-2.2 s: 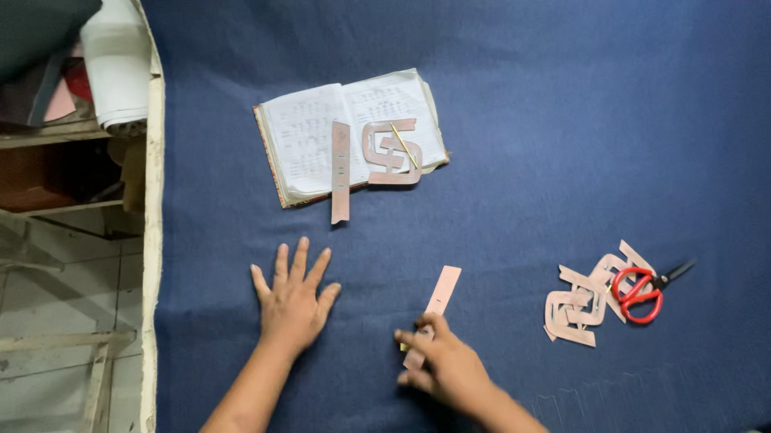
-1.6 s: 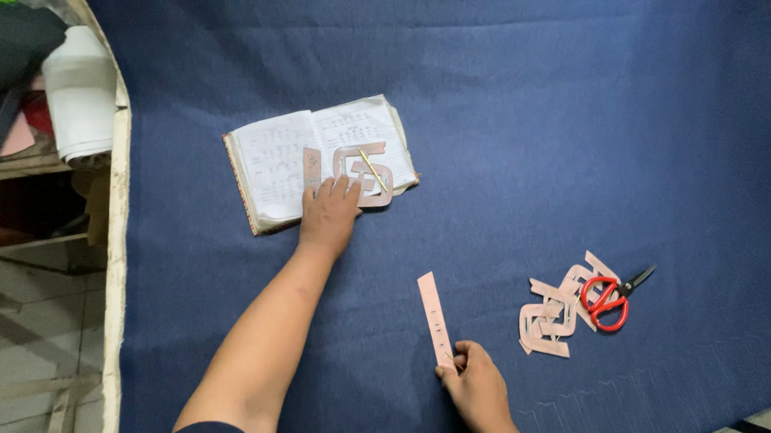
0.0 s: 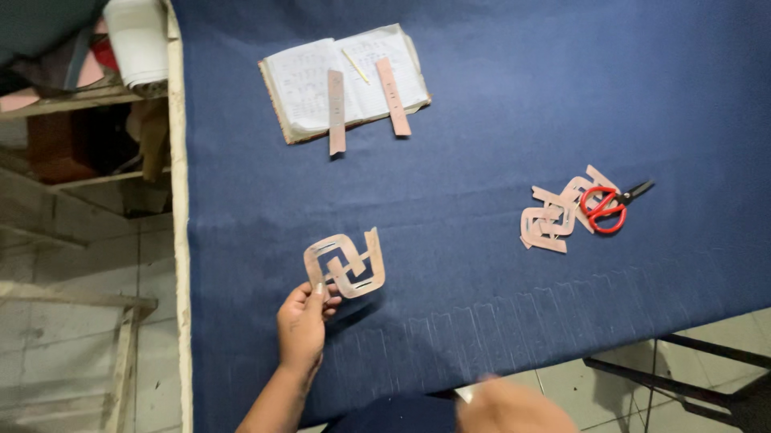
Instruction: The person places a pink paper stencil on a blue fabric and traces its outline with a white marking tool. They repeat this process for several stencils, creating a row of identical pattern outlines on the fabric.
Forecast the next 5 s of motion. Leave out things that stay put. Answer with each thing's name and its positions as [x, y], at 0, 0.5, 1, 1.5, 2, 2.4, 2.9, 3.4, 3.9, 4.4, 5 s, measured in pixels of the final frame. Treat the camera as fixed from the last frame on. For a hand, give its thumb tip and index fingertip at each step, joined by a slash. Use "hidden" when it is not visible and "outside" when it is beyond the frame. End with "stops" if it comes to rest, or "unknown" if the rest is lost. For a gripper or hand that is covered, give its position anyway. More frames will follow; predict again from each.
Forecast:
pink interlocking paper stencil: [345, 263] [344, 302] [314, 298] [272, 288] [277, 297] [278, 293] [269, 293] [267, 294] [266, 293] [268, 291] [273, 288]
thin marking pen: hidden hidden hidden [321, 293] [316, 293] [313, 280] stops
left hand: [319, 285]/[330, 285] [318, 331]/[331, 325] [291, 335]/[296, 327] [235, 306]/[244, 298] [215, 330]/[214, 305] [213, 324]/[216, 302] [223, 326]/[220, 295] [223, 326]/[223, 296] [221, 325]/[223, 295] [225, 325]/[225, 294] [262, 311]/[265, 296]
right hand: outside [480, 420]/[488, 422] [479, 419]/[487, 404] [312, 304]/[323, 284] [295, 296]/[303, 291] [295, 291]/[308, 282] [296, 289]/[308, 278] [302, 307]/[302, 277] [298, 315]/[301, 277] stops

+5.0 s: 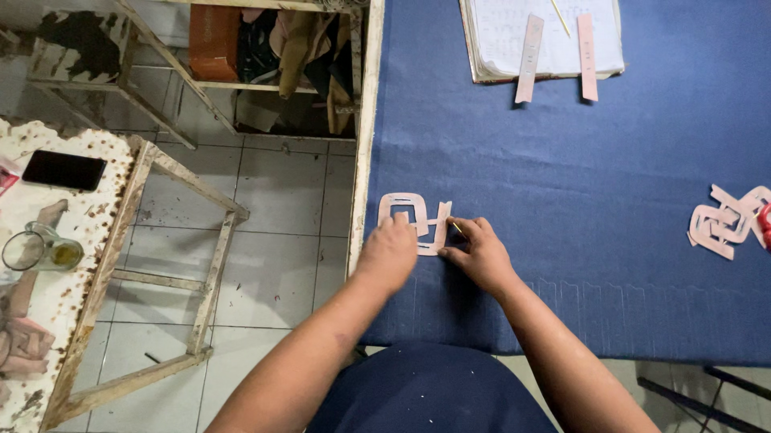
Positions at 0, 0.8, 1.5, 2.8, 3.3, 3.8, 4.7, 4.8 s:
thin marking pen: [457, 227] [381, 233] [387, 196] [391, 202] [397, 190] [434, 222] [437, 239] [433, 238]
left hand: [404, 241]/[405, 229] [426, 267]/[421, 247] [419, 251]/[412, 238] [417, 255]/[410, 238] [417, 259]/[414, 233] [416, 256]/[418, 231] [408, 250]/[402, 235] [408, 250]/[401, 235]
right hand: [439, 249]/[447, 215] [380, 234]/[382, 233] [385, 200]/[387, 200] [391, 204]/[389, 201] [397, 193]/[397, 191] [436, 222]/[434, 218] [438, 242]/[438, 236] [434, 243]/[434, 236]

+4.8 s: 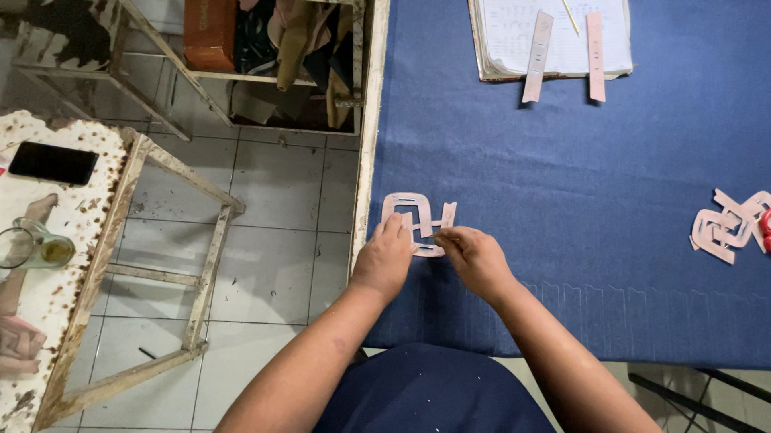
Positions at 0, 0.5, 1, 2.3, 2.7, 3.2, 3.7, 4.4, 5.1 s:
thin marking pen: [438, 236] [429, 226] [429, 218] [406, 244] [394, 246] [411, 218] [410, 209] [422, 216] [440, 243]
left hand: [412, 247]/[405, 232] [404, 238]/[405, 229] [381, 232]/[393, 214] [383, 236]/[387, 231] [382, 235]/[386, 232] [386, 238]/[390, 228] [385, 236]/[397, 215] [408, 234]/[407, 229] [412, 246]/[423, 221]
right hand: [440, 240]/[439, 234] [429, 232]/[430, 228] [430, 219]/[430, 215] [406, 249]/[405, 243] [397, 253]/[394, 247] [413, 222]/[413, 219] [410, 210]/[410, 208] [424, 221]/[423, 216] [440, 246]/[440, 242]

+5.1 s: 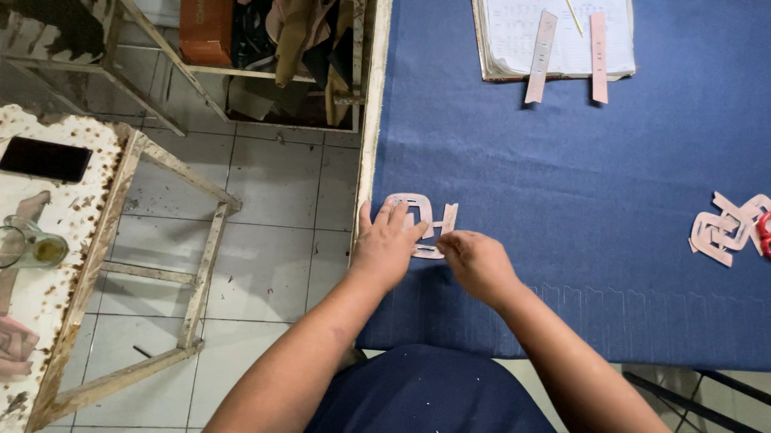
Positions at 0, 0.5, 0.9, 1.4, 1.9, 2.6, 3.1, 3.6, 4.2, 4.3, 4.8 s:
thin marking pen: [441, 243] [452, 214] [453, 200] [465, 195] [468, 202] [451, 254] [432, 252] [411, 222] [445, 248] [445, 248] [442, 222]
left hand: [413, 245]/[424, 221] [408, 239]/[426, 220] [415, 238]/[436, 223] [416, 239]/[437, 222] [416, 239]/[437, 222] [415, 246]/[410, 223] [386, 227]/[407, 220] [387, 228]/[407, 209] [404, 244]/[409, 222] stops
right hand: [441, 246]/[441, 242] [453, 218]/[454, 213] [454, 201]/[456, 197] [463, 197]/[465, 194] [465, 207]/[467, 202] [452, 261]/[450, 254] [434, 260]/[432, 255] [413, 233]/[410, 227] [445, 252]/[444, 246] [443, 253]/[441, 246] [441, 227]/[440, 222]

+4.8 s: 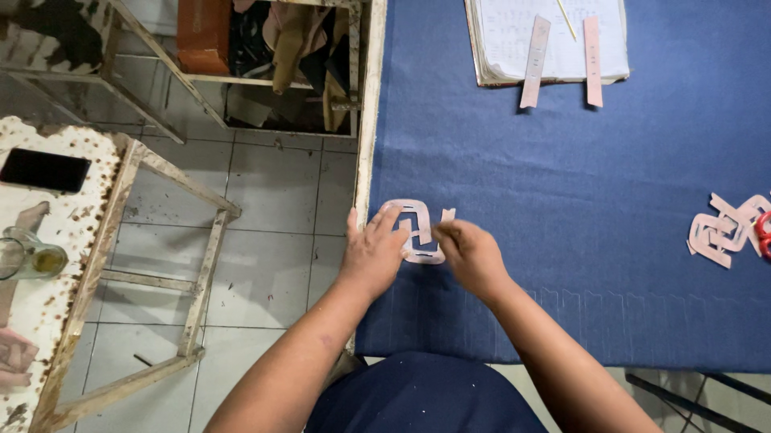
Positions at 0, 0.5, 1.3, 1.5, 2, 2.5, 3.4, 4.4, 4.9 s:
pink interlocking paper stencil: [417, 231] [417, 234] [432, 260] [490, 241] [509, 242] [475, 234] stops
thin marking pen: [437, 229] [405, 206] hidden hidden hidden hidden [525, 244] stops
left hand: [406, 252]/[406, 233] [401, 249]/[408, 231] [408, 255]/[400, 215] [400, 249]/[398, 227] [421, 260]/[403, 229] [440, 272]/[431, 243] [437, 268]/[442, 252] stops
right hand: [436, 234]/[436, 229] [411, 208]/[410, 202] [434, 235]/[442, 219] [504, 230]/[514, 221] [544, 252]/[538, 253] [504, 250]/[508, 250] [513, 259]/[512, 233] stops

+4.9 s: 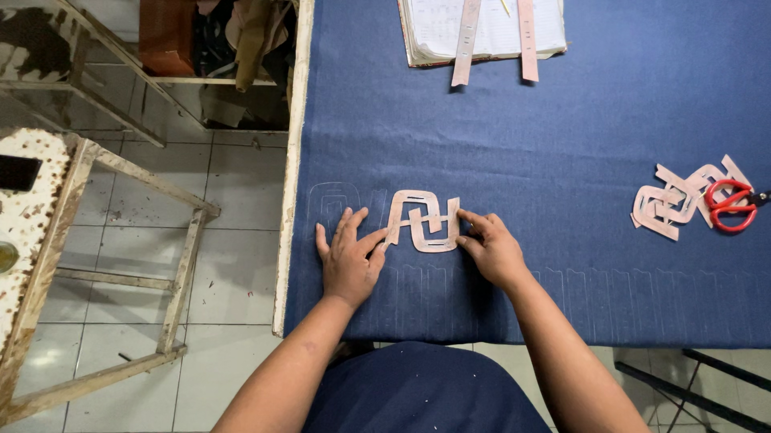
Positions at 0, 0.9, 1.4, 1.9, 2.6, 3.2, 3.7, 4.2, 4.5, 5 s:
thin marking pen: [470, 224] [469, 225] [398, 217] [391, 213] [429, 183] [458, 212] [459, 227] [446, 232] [441, 217] [442, 209]
left hand: [381, 250]/[385, 235] [413, 246]/[417, 231] [439, 251]/[423, 221] [437, 258]/[435, 231] [439, 249]/[434, 221] [428, 251]/[428, 227] [418, 251]/[424, 233] [414, 250]/[422, 236] [409, 247]/[416, 238] [397, 235]/[404, 219]
right hand: [460, 241]/[460, 212] [461, 240]/[460, 212] [398, 218]/[397, 215] [394, 213]/[393, 213] [430, 185]/[429, 185] [458, 215]/[459, 210] [458, 231]/[458, 226] [445, 236]/[445, 230] [441, 224]/[442, 218] [441, 211]/[444, 207]

